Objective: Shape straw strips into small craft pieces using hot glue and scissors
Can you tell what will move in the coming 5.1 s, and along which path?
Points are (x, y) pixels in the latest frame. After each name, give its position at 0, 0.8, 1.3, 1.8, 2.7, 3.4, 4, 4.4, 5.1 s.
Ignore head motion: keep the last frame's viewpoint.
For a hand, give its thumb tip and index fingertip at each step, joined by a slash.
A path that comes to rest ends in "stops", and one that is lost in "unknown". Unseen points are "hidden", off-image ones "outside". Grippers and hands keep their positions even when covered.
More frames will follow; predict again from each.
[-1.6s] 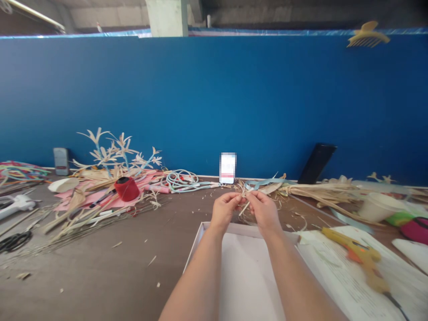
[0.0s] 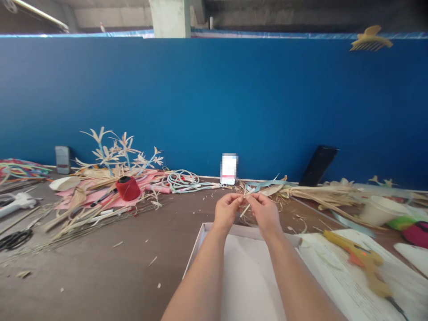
branched straw flower piece: (245, 195) (244, 196) (244, 195) (245, 195) (240, 191) (238, 191) (237, 190) (242, 193) (244, 195)
left hand: (244, 197)/(244, 197) (243, 196)/(244, 196) (244, 197)/(244, 196) (243, 198)/(244, 197) (239, 194)/(240, 193) (239, 194)/(242, 193) (237, 193)/(239, 193) (241, 196)/(244, 197) (244, 199)/(247, 205)
right hand: (247, 195)/(246, 198) (248, 196)/(246, 199) (248, 195)/(247, 199) (247, 195)/(247, 199) (237, 199)/(236, 201) (236, 200)/(235, 203) (235, 201)/(234, 203) (249, 192)/(248, 194) (247, 195)/(247, 200)

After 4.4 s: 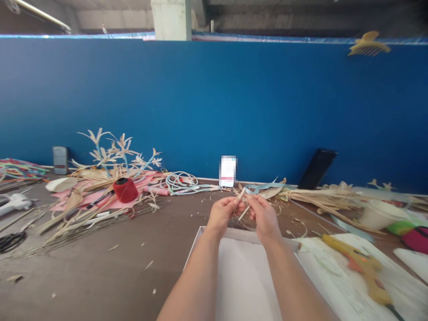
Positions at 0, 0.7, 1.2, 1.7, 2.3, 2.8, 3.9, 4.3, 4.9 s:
branched straw flower piece: (240, 196) (242, 198) (242, 198) (236, 194) (222, 194) (217, 192) (216, 200) (216, 195) (223, 193)
left hand: (239, 199)/(242, 200) (242, 202)/(245, 209) (243, 203)/(245, 209) (236, 197)/(237, 199) (224, 192)/(225, 191) (217, 194)/(218, 192) (218, 205)/(219, 203) (219, 194)/(219, 193) (225, 193)/(226, 191)
right hand: (247, 195)/(246, 197) (245, 198)/(245, 203) (245, 199)/(245, 204) (253, 194)/(249, 194) (264, 195)/(262, 195) (262, 199)/(260, 201) (256, 229)/(252, 229) (251, 205)/(251, 206) (259, 204)/(256, 201)

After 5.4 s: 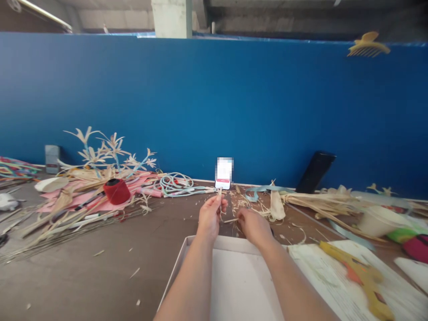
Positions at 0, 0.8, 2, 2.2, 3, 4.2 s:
thin straw stick: (232, 220) (245, 203) stops
right hand: (241, 218)/(239, 219) (271, 203)/(270, 201) (260, 209)/(259, 212) (263, 200)/(264, 201) (263, 201)/(264, 200) (259, 201)/(258, 201)

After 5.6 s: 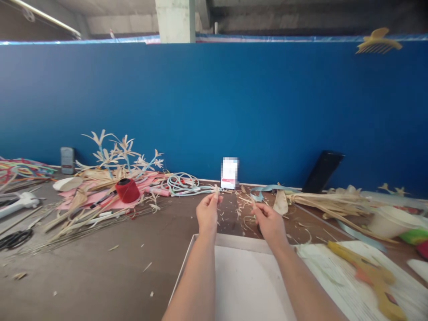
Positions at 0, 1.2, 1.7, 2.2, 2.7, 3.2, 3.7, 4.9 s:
branched straw flower piece: (216, 192) (205, 203) (205, 212) stops
small straw strip: (252, 202) (251, 206) (250, 206) (244, 207) (229, 202) (232, 205) (232, 206) hidden
left hand: (218, 194)/(219, 193) (200, 200)/(197, 199) (199, 203)/(198, 200) (243, 209)/(243, 205) (229, 200)/(228, 203) (232, 202)/(232, 205) (229, 202)/(230, 204) (233, 207)/(236, 207)
right hand: (254, 205)/(252, 206) (251, 207)/(249, 209) (249, 208)/(248, 210) (248, 210)/(245, 209) (280, 207)/(277, 197) (265, 220)/(264, 219) (289, 205)/(299, 195) (248, 180)/(244, 177)

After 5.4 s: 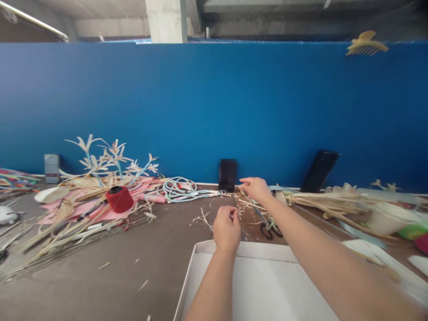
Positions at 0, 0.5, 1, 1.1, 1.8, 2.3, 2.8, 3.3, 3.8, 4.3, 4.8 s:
black-handled scissors: (267, 227) (267, 227) (267, 227) (267, 227) (267, 227) (267, 227) (267, 227) (267, 227) (267, 218) (280, 187) (262, 209)
right hand: (240, 185)/(239, 181) (241, 185)/(227, 172) (248, 180)/(247, 172) (253, 183)/(250, 176) (265, 204)/(265, 200) (265, 209)/(268, 207) (274, 210)/(273, 214) (275, 201)/(274, 199) (269, 221)/(270, 221) (286, 182)/(274, 182) (265, 203)/(261, 206)

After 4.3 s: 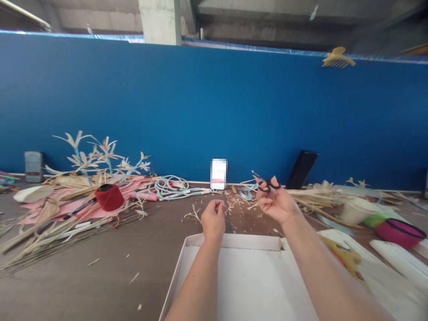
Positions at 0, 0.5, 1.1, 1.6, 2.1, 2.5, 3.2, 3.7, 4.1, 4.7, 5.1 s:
black-handled scissors: (264, 183) (248, 203) (243, 205) (243, 206) (263, 196) (249, 201) (236, 218) stops
small straw strip: hidden (225, 207) (232, 205) (237, 214) (230, 208) (229, 206) (219, 203) stops
left hand: (222, 204)/(224, 203) (223, 202)/(223, 202) (232, 205)/(231, 211) (242, 211)/(236, 215) (232, 205)/(229, 209) (227, 201)/(225, 205) (215, 198)/(215, 199) stops
right hand: (270, 178)/(260, 179) (252, 198)/(248, 201) (246, 204)/(242, 207) (242, 206)/(240, 202) (271, 193)/(260, 195) (244, 203)/(243, 198) (233, 221)/(227, 216) (231, 221)/(226, 217) (230, 221)/(226, 217) (231, 219)/(227, 215) (232, 217)/(228, 212)

